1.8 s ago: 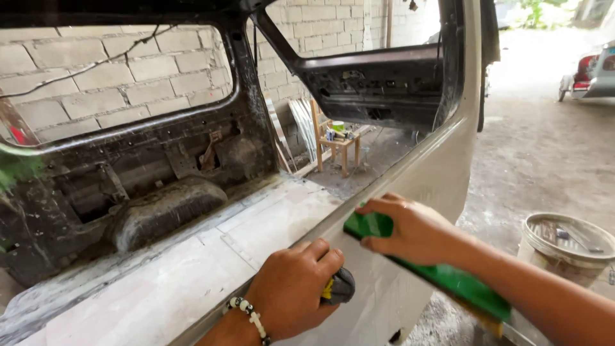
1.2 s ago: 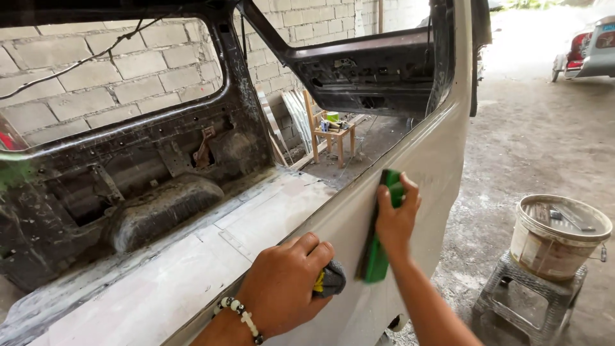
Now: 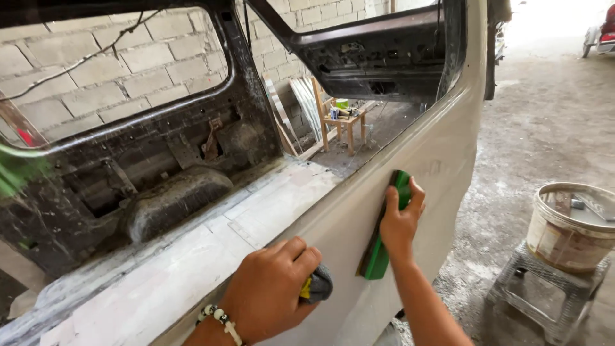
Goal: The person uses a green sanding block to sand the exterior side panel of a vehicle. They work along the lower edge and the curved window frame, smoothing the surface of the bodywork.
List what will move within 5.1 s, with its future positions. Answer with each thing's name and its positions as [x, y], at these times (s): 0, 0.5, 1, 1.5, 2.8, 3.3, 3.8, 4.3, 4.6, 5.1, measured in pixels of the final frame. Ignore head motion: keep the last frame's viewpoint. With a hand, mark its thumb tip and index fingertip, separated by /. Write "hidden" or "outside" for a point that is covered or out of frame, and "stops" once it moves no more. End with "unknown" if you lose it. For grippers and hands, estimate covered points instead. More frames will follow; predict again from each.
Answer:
green sanding block: [386, 225] [381, 238] [367, 265] [372, 255] [393, 220] [313, 281] [311, 268] [342, 256] [313, 291] [378, 272]
gray and yellow sponge: [314, 285] [318, 285] [330, 271] [368, 241] [271, 326] outside [241, 321] [263, 315] [264, 317] outside
left hand: [316, 304]/[317, 263] [320, 298]/[319, 258] [323, 282]/[329, 248] [361, 237]/[367, 218] [266, 311]/[286, 281] [211, 344]/[233, 295] [231, 322]/[240, 282] [248, 308]/[257, 285] [254, 323]/[257, 289] outside/[218, 313]
right hand: [390, 197]/[410, 185] [385, 205]/[403, 191] [368, 235]/[388, 221] [370, 231]/[389, 213] [397, 189]/[414, 177] [299, 283]/[324, 256] [293, 269]/[313, 234] [315, 280]/[314, 215] [289, 304]/[278, 250] [337, 242]/[337, 205]

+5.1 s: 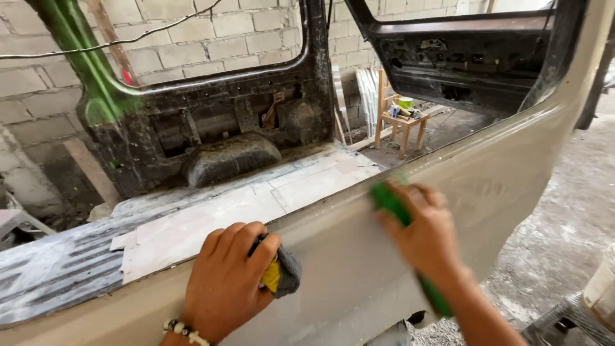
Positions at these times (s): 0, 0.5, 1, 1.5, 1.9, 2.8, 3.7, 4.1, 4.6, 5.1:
green sanding block: [413, 248] [379, 245] [247, 308] [275, 304] [287, 315] [320, 290] [263, 305] [287, 287] [251, 302] [297, 284]
gray and yellow sponge: [279, 272] [233, 303] outside outside outside outside outside outside outside outside
left hand: [270, 282]/[276, 237] [231, 294]/[226, 262] [175, 320]/[172, 313] [150, 345]/[148, 329] [157, 339]/[156, 325] [174, 340]/[173, 328] [174, 332]/[172, 328] [187, 332]/[184, 321] [203, 332]/[190, 316] [204, 342]/[194, 323]
right hand: [383, 214]/[391, 181] [351, 209]/[363, 179] [237, 282]/[239, 244] [256, 262]/[265, 220] [247, 270]/[264, 228] [305, 244]/[314, 209] [259, 276]/[283, 256] [279, 259]/[304, 239] [224, 311]/[235, 283] [270, 284]/[289, 248]

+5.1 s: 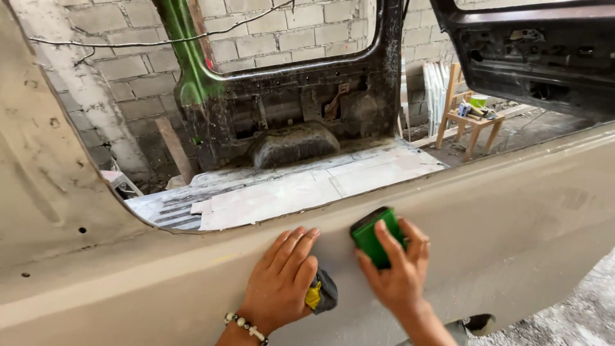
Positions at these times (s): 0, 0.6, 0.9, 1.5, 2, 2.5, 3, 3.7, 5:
green sanding block: [386, 252] [401, 285] [308, 308] [308, 313] [165, 329] [210, 343] [202, 320] [176, 335] [163, 344]
gray and yellow sponge: [319, 292] [253, 303] [218, 309] [150, 320] [136, 333] [122, 344] outside outside [101, 343]
left hand: [312, 278]/[309, 261] [365, 210]/[366, 201] [287, 228]/[297, 194] [153, 301]/[158, 275] [149, 308]/[145, 287] [127, 322]/[124, 300] [68, 311]/[74, 308] [53, 314]/[61, 325] [103, 321]/[113, 301]
right hand: [361, 249]/[384, 221] [385, 238]/[414, 212] [288, 262]/[308, 225] [283, 259]/[306, 228] [168, 297]/[174, 256] [189, 297]/[203, 249] [191, 272]/[211, 237] [178, 270]/[203, 243] [170, 288]/[187, 257]

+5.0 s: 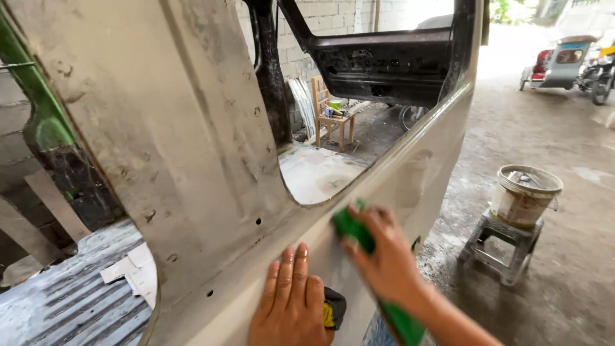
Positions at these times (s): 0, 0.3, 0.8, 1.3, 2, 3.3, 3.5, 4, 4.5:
green sanding block: [378, 277] [413, 217] [381, 239] [370, 229] [305, 307] [273, 335] outside [262, 345] [341, 280]
gray and yellow sponge: [332, 309] [366, 275] [355, 292] [324, 328] outside outside outside outside [298, 340]
left hand: [317, 296]/[309, 278] [351, 259]/[343, 240] [343, 266]/[331, 266] [307, 298]/[295, 308] outside outside outside outside [284, 320]/[272, 283]
right hand: [344, 243]/[350, 210] [389, 181]/[399, 160] [365, 214]/[378, 184] [352, 215]/[365, 187] [291, 286]/[308, 249] [263, 300]/[291, 268] outside outside/[269, 312] [321, 243]/[337, 211]

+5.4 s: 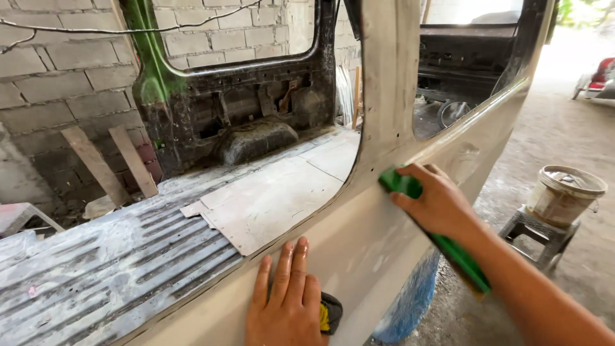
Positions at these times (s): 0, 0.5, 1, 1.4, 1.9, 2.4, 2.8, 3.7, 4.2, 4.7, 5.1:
green sanding block: [434, 231] [386, 279] [422, 263] [401, 292] [331, 335] [397, 281] [379, 287] [370, 270] [392, 244] [354, 287] [370, 270]
gray and yellow sponge: [329, 314] outside outside outside outside outside outside outside outside outside [328, 345]
left hand: [313, 298]/[306, 285] [283, 314]/[276, 322] [300, 327]/[295, 318] [268, 336]/[262, 340] [270, 333]/outside [267, 326]/outside [286, 336]/[273, 333] [305, 310]/[290, 324] [312, 312]/[293, 327] [314, 302]/[297, 319] [311, 298]/[298, 318]
right hand: [384, 208]/[387, 181] [352, 249]/[348, 209] [365, 232]/[372, 198] [349, 247]/[357, 208] [306, 302]/[312, 247] [351, 238]/[356, 203] [337, 251]/[343, 210] [369, 236]/[393, 217] [402, 205]/[425, 195] [348, 256]/[379, 238] [367, 240]/[393, 222]

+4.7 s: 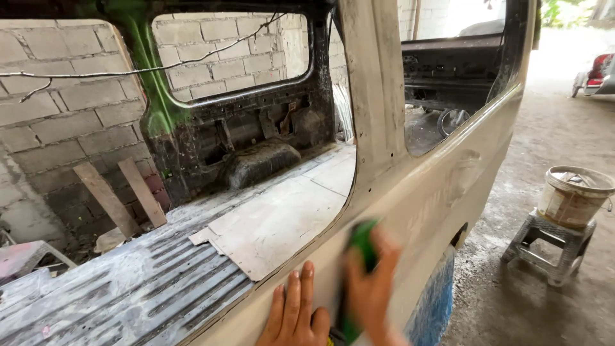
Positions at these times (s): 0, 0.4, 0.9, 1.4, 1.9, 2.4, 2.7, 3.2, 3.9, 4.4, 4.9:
green sanding block: [356, 281] [369, 263] [379, 262] [400, 248] [367, 322] outside outside outside outside outside outside
gray and yellow sponge: [335, 339] [335, 334] [358, 313] [351, 315] outside outside outside outside outside outside hidden
left hand: [319, 296]/[306, 314] [317, 293]/[306, 313] [342, 276]/[329, 286] [339, 301]/[327, 276] outside outside outside outside outside outside outside/[220, 324]
right hand: [348, 252]/[374, 233] [364, 236]/[386, 217] [375, 234]/[399, 213] [384, 209]/[401, 185] [308, 288]/[313, 240] [248, 338]/[255, 272] outside/[246, 293] outside/[206, 310] outside [218, 330]/[248, 294] [307, 329]/[326, 303]

